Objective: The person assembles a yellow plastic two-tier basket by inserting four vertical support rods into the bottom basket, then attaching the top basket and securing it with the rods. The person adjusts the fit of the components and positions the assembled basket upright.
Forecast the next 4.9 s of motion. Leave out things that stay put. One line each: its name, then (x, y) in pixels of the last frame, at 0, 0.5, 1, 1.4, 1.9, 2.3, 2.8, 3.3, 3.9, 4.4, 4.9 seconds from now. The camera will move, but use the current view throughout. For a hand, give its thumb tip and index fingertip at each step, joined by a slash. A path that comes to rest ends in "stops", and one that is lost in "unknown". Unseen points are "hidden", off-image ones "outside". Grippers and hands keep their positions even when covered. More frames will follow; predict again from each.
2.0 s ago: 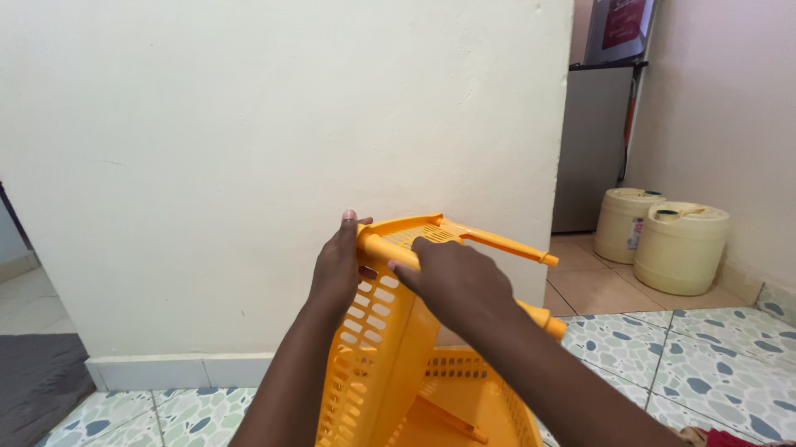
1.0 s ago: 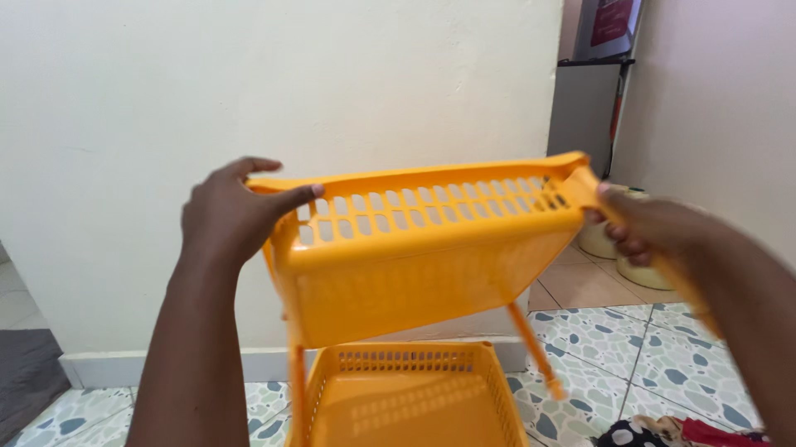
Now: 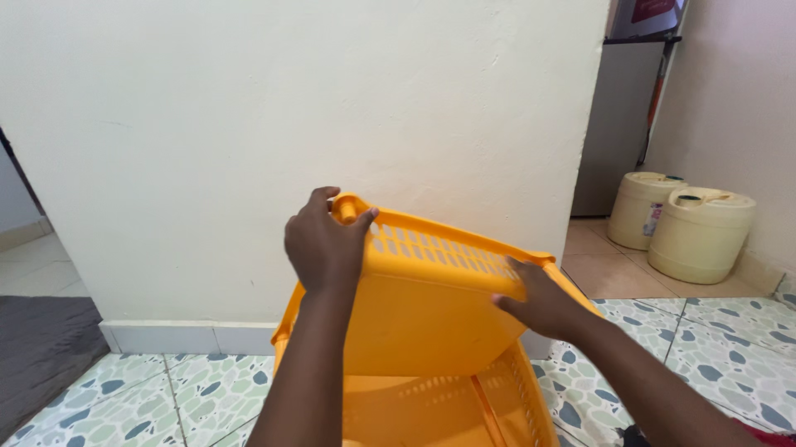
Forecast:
yellow plastic basket with legs: (417, 298) (405, 321) (407, 318) (415, 323) (415, 323) (415, 323) (415, 323) (401, 335) (443, 304) (461, 307) (463, 306)
yellow plastic support rod: hidden hidden hidden hidden hidden outside (306, 308) (432, 311) (505, 288) (588, 271) (611, 274)
left hand: (373, 216)/(335, 198) (334, 245)/(306, 228) (324, 267)/(300, 240) (291, 317)/(274, 306) (292, 330)/(277, 318) (205, 310)/(198, 297) (244, 246)/(240, 243) (361, 213)/(356, 230) (421, 179)/(409, 197) (481, 160)/(475, 184) (498, 159)/(489, 183)
right hand: (496, 302)/(512, 260) (435, 325)/(441, 265) (307, 359)/(304, 342) outside outside outside (336, 327)/(323, 364) (452, 318)/(447, 327) (511, 309)/(514, 293) (599, 313)/(598, 273) (614, 316)/(611, 267)

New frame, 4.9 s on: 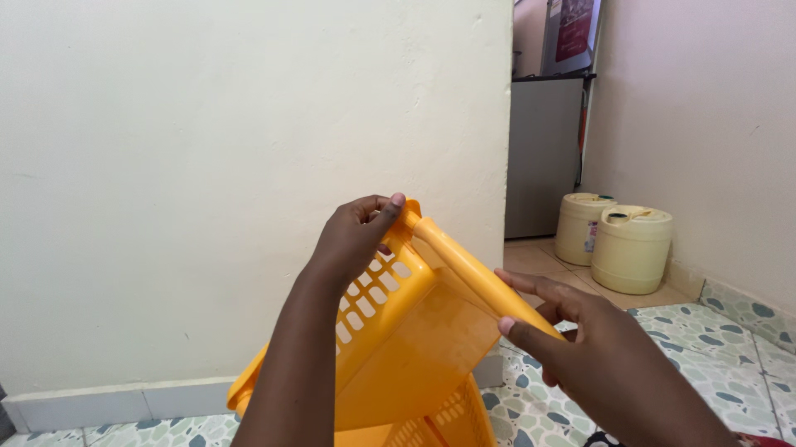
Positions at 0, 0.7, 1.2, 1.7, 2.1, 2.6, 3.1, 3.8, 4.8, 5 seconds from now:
yellow plastic basket with legs: (388, 333) (387, 333) (373, 334) (372, 337) (367, 347) (350, 351) (357, 347) (354, 353) (353, 344) (349, 342)
yellow plastic support rod: (498, 293) (480, 283) (455, 285) (444, 288) (422, 289) (366, 311) (382, 305) (390, 304) (416, 304) (430, 307)
left hand: (403, 197)/(404, 217) (392, 195)/(394, 209) (377, 199)/(391, 213) (393, 211)/(377, 230) (367, 225)/(353, 240) (335, 233)/(342, 239) (348, 216)/(344, 241) (350, 234)/(326, 243) (358, 215)/(343, 236) (364, 215)/(353, 241)
right hand: (496, 330)/(502, 287) (481, 317)/(491, 276) (456, 301)/(463, 264) (432, 295)/(438, 255) (418, 279)/(419, 277) (363, 304)/(346, 334) (390, 288)/(375, 294) (394, 279)/(407, 262) (416, 315)/(433, 317) (424, 317)/(436, 314)

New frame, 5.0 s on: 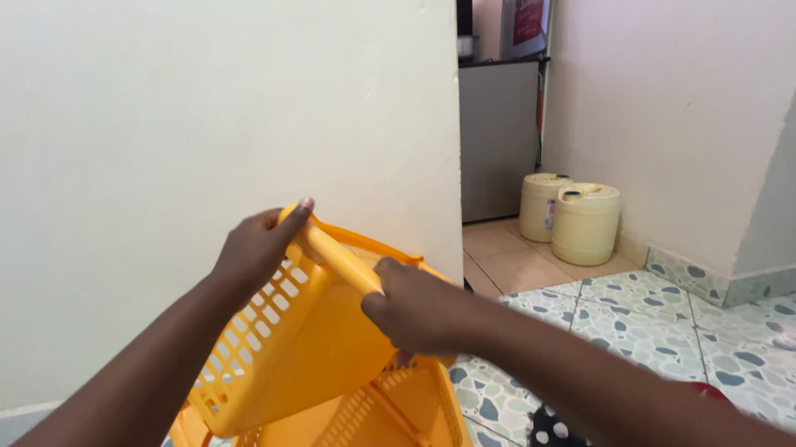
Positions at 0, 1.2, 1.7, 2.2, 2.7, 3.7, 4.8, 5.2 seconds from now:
yellow plastic basket with legs: (305, 329) (307, 353) (303, 360) (299, 360) (303, 361) (297, 366) (315, 356) (312, 354)
yellow plastic support rod: (373, 288) (340, 315) (331, 323) (338, 327) (331, 322) (355, 339) (358, 295) (353, 299)
left hand: (310, 205)/(305, 231) (246, 235)/(285, 252) (247, 231)/(279, 258) (256, 234)/(290, 255) (253, 238)/(285, 257) (255, 260)/(285, 267) (288, 231)/(279, 251) (284, 224)/(268, 251)
right hand: (365, 298)/(381, 295) (311, 307)/(343, 334) (290, 317)/(330, 314) (305, 311)/(329, 338) (294, 313)/(328, 328) (278, 311)/(309, 310) (354, 301)/(368, 291) (354, 241)/(363, 264)

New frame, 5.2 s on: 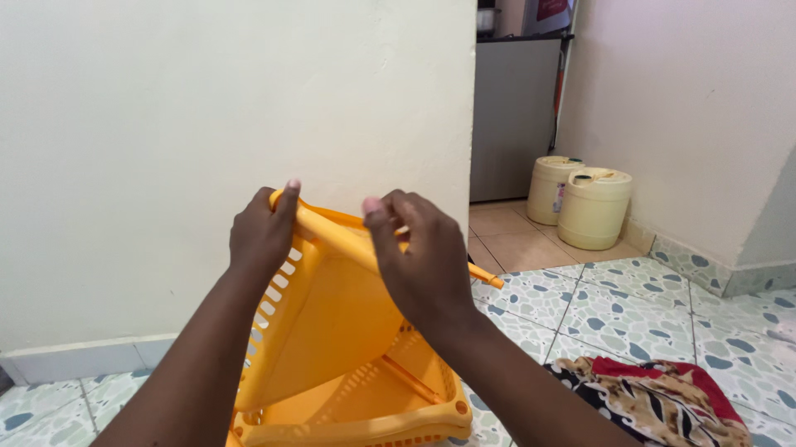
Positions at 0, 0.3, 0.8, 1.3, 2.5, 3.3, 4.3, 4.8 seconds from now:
yellow plastic basket with legs: (323, 308) (324, 310) (328, 310) (316, 315) (353, 242) (411, 238) (368, 249) (364, 263)
yellow plastic support rod: (367, 253) (373, 266) (370, 264) (340, 264) (301, 278) (308, 311) (215, 336) (224, 357)
left hand: (304, 184)/(287, 210) (317, 202)/(286, 212) (295, 207)/(277, 208) (281, 206)/(269, 216) (299, 148)/(300, 137) (401, 191)/(432, 102) (227, 226)/(210, 224) (226, 259)/(221, 248)
right hand: (372, 198)/(378, 223) (395, 193)/(387, 229) (395, 198)/(387, 233) (324, 270)/(355, 245) (489, 202)/(508, 218) (545, 255)/(521, 283) (490, 217)/(493, 234) (482, 243)/(488, 254)

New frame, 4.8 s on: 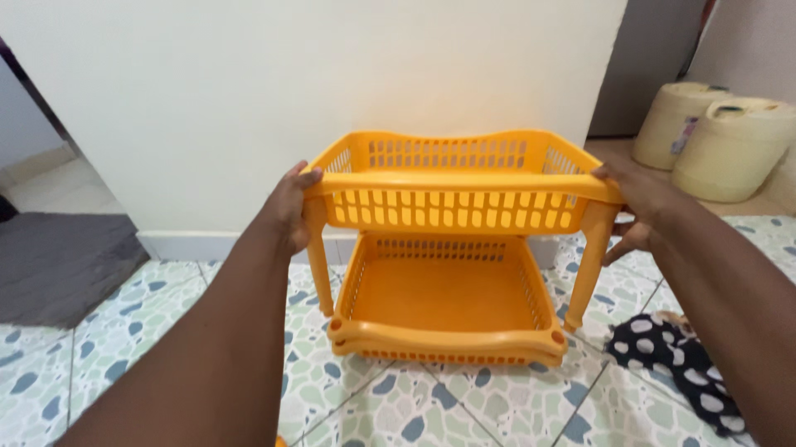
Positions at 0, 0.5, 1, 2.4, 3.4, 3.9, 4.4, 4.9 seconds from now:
yellow plastic basket with legs: (454, 184) (452, 191) (441, 195) (437, 204) (451, 215) (445, 218) (454, 212) (456, 213)
yellow plastic base basket: (445, 298) (445, 298) (445, 298) (445, 298) (442, 316) (458, 309) (450, 318) (440, 319)
yellow plastic support rod: (318, 258) (321, 270) (323, 278) (318, 269) (342, 310) (356, 334) hidden hidden
left hand: (318, 168)/(311, 159) (325, 180)/(322, 182) (316, 191)/(318, 202) (492, 200)/(480, 157) (559, 237)/(563, 208) (553, 248)/(553, 213) (531, 261)/(534, 234) (530, 262)/(524, 233)
right hand: (596, 169)/(595, 185) (600, 185)/(595, 196) (584, 187)/(578, 199) (605, 212)/(586, 230) (534, 330)/(551, 320) (537, 342)/(551, 331) (538, 349)/(544, 330) (540, 363)/(538, 344)

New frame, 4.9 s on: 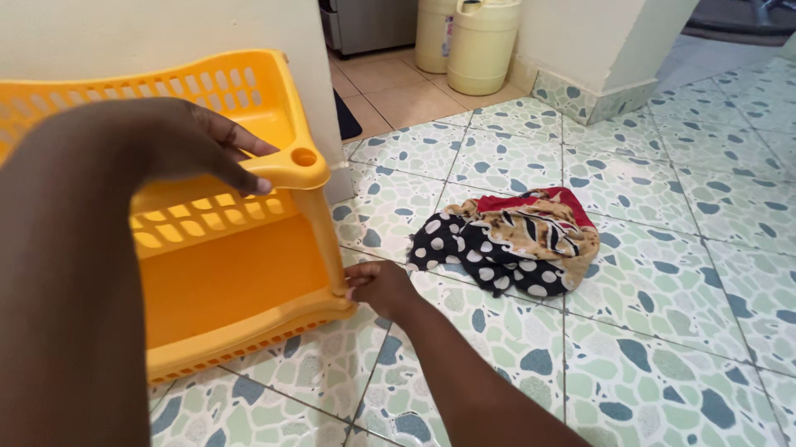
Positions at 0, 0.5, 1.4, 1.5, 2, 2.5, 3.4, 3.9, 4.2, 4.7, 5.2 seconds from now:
yellow plastic basket with legs: (131, 155) (57, 182) (17, 217) (10, 210) outside (4, 198) (146, 166) (146, 166) (158, 142) (191, 114) (233, 126)
yellow plastic base basket: (205, 296) (208, 302) (114, 362) (115, 363) (144, 365) (152, 346) (276, 287) (266, 266) (271, 261) (272, 235) (254, 238)
left hand: (262, 197)/(262, 163) (300, 146)/(254, 149) (259, 216)/(236, 201) (251, 226)/(233, 202) (249, 237)/(228, 214) (267, 148)/(232, 147) outside (70, 328)/(109, 338) (102, 324)/(130, 326) (100, 295)/(129, 314) (78, 267)/(113, 270)
right hand: (345, 297)/(343, 278) (319, 316)/(315, 300) (280, 347)/(296, 365) (281, 360)/(291, 374) (263, 376)/(277, 392) (308, 306)/(307, 315) (297, 311)/(292, 315) (207, 349)/(248, 314) (105, 390)/(144, 330) (93, 344)/(146, 305) outside/(85, 266)

